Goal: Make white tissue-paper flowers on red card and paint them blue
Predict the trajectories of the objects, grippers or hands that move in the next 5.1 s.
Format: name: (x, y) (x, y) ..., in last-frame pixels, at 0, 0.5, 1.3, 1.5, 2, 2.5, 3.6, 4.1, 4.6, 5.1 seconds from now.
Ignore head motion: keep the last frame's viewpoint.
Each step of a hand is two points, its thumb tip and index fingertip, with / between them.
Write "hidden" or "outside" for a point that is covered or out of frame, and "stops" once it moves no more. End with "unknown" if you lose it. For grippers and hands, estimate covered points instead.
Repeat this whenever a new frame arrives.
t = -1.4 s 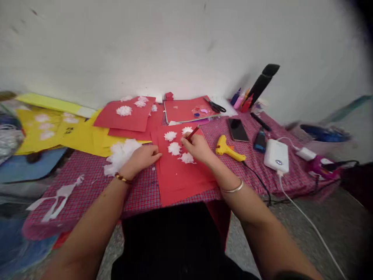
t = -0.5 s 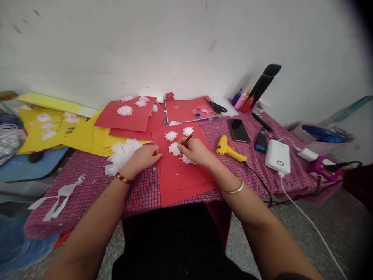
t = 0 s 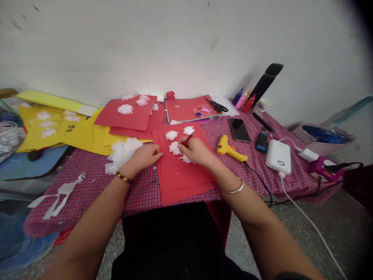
dark red pencil: (187, 140) (187, 140) (186, 140) (186, 141) (186, 141) (185, 143) (182, 148) stops
right hand: (179, 146)/(182, 150) (179, 145)/(181, 150) (179, 146)/(180, 151) (179, 146)/(180, 151) (178, 146)/(180, 151) (177, 148)/(179, 153) (174, 152)/(173, 155) (173, 155)/(173, 158) stops

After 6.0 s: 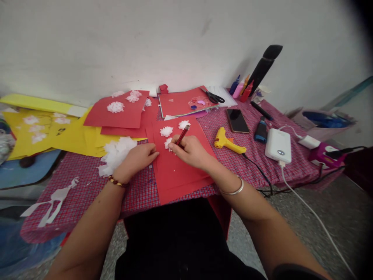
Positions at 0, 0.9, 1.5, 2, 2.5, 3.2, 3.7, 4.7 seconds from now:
dark red pencil: (182, 135) (179, 146) (175, 151) (176, 151) (174, 153) (174, 155) (173, 158) (174, 158)
right hand: (169, 144)/(173, 150) (168, 149)/(166, 152) (168, 154)/(168, 157) (167, 154)/(166, 156) (168, 156)/(166, 158) (168, 157)/(167, 160) stops

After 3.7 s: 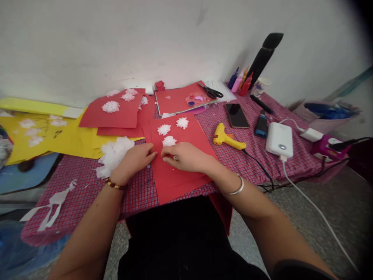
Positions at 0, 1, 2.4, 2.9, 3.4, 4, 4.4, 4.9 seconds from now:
dark red pencil: (171, 157) (172, 158) (173, 161) (173, 161) (172, 162) (174, 164) stops

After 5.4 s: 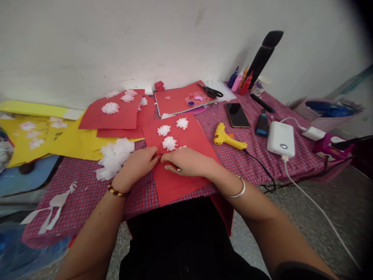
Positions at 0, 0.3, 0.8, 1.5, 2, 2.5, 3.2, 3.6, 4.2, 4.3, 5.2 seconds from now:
dark red pencil: (175, 166) (175, 167) (175, 167) (174, 168) (173, 169) (173, 169) (173, 169) (174, 168) (195, 120) (195, 119) (213, 118)
left hand: (158, 157)/(153, 160) (157, 157)/(153, 160) (158, 157)/(153, 160) (158, 157)/(154, 160) (158, 157)/(154, 160) (158, 157)/(153, 160) (158, 157)/(154, 160) (159, 157)/(154, 160) (159, 155)/(155, 159) (159, 156)/(156, 160) (164, 168)/(163, 175)
right hand: (169, 166)/(167, 167) (169, 166)/(167, 167) (169, 166)/(166, 167) (169, 166)/(167, 167) (169, 167)/(166, 168) (170, 167)/(166, 168) (170, 167)/(166, 168) (169, 166)/(166, 168) (189, 118)/(183, 119) (187, 115)/(183, 119) (205, 120)/(198, 108)

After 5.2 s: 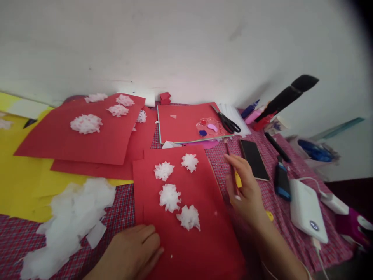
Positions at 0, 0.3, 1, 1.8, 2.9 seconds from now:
dark red pencil: (230, 163) (207, 155) stops
folded white tissue piece: (171, 145) (171, 145) (165, 132) (145, 239) outside
left hand: (158, 244)/(154, 256) (159, 240)/(158, 249) (160, 242)/(161, 242) (146, 276)/(147, 260) outside
right hand: (228, 177)/(223, 159) (225, 177)/(217, 163) (166, 130)/(172, 132) (148, 261)/(156, 240) outside/(215, 269)

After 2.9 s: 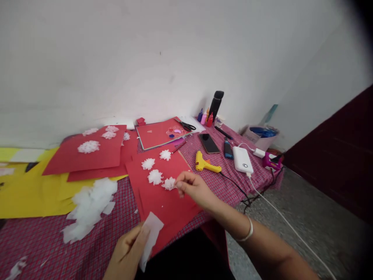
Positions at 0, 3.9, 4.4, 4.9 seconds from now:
black scissors: (185, 125) hidden hidden (137, 206)
folded white tissue piece: (150, 236) (80, 224) (87, 229) (96, 217)
left hand: (151, 227)/(149, 246) (81, 232)/(65, 195) (86, 240)/(82, 195) (90, 218)/(92, 201)

